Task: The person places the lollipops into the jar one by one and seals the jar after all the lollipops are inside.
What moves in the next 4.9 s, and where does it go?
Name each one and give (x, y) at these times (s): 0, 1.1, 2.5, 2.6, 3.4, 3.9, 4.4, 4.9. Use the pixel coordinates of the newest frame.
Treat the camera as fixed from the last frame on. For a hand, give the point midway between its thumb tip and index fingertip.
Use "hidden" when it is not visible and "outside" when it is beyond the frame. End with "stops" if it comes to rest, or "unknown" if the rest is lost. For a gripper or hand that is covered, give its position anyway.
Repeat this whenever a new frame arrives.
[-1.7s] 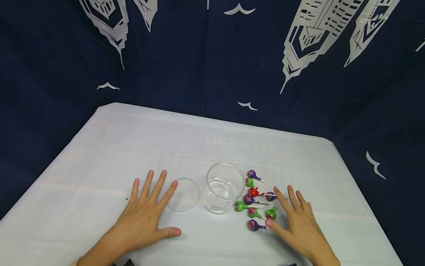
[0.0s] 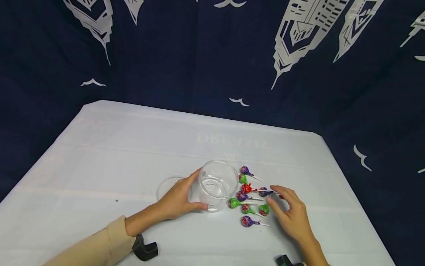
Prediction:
red lollipop: (248, 188) (247, 188) (252, 185) (252, 185) (254, 182) (255, 175) (253, 173) (247, 173)
right hand: (274, 193) (266, 191) (272, 186) (273, 186) (276, 183) (278, 178) (275, 175) (271, 174)

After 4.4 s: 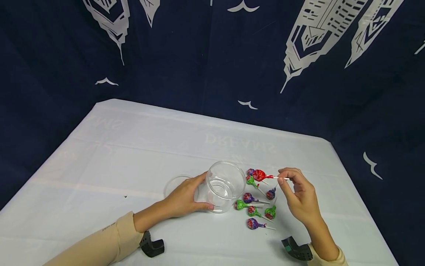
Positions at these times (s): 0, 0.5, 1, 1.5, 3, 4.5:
red lollipop: (260, 175) (254, 175) (243, 175) (237, 182) (222, 205) (222, 205)
right hand: (283, 179) (279, 177) (266, 174) (257, 176) (270, 178) (260, 206)

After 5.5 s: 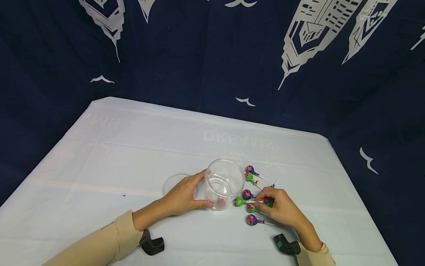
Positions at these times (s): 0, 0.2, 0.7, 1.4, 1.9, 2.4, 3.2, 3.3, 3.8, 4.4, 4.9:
green lollipop: (240, 202) (240, 202) (240, 201) (242, 199) (246, 197) (249, 195) (257, 189) (257, 188) (253, 181) (245, 179) (239, 179)
right hand: (259, 205) (259, 205) (261, 204) (263, 201) (267, 199) (271, 195) (280, 189) (280, 187) (277, 180) (266, 174) (258, 173)

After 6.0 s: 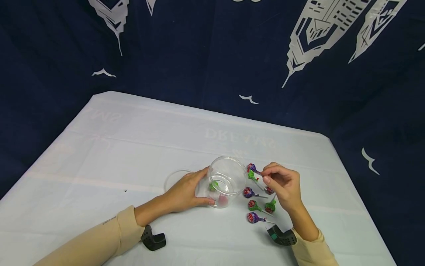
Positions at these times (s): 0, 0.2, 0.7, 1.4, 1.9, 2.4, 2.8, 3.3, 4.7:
right hand: (267, 177) (267, 179) (269, 185) (271, 188) (271, 190) (268, 194) stops

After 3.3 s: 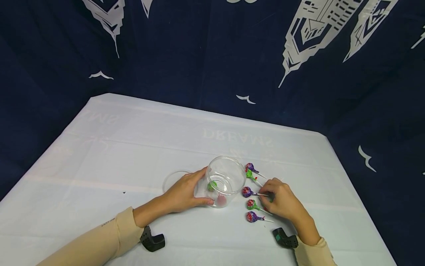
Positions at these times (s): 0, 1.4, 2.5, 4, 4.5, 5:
purple lollipop: (248, 192) (246, 190) (253, 179) (253, 172) (241, 172) (229, 189)
right hand: (264, 196) (264, 194) (271, 183) (273, 172) (263, 170) (259, 170)

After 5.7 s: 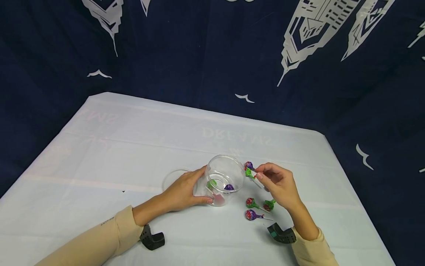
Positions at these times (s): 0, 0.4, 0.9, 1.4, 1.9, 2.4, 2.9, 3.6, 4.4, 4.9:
right hand: (261, 174) (265, 179) (263, 179) (266, 179) (264, 179) (263, 181) (263, 182) (263, 184) (264, 183) (266, 181)

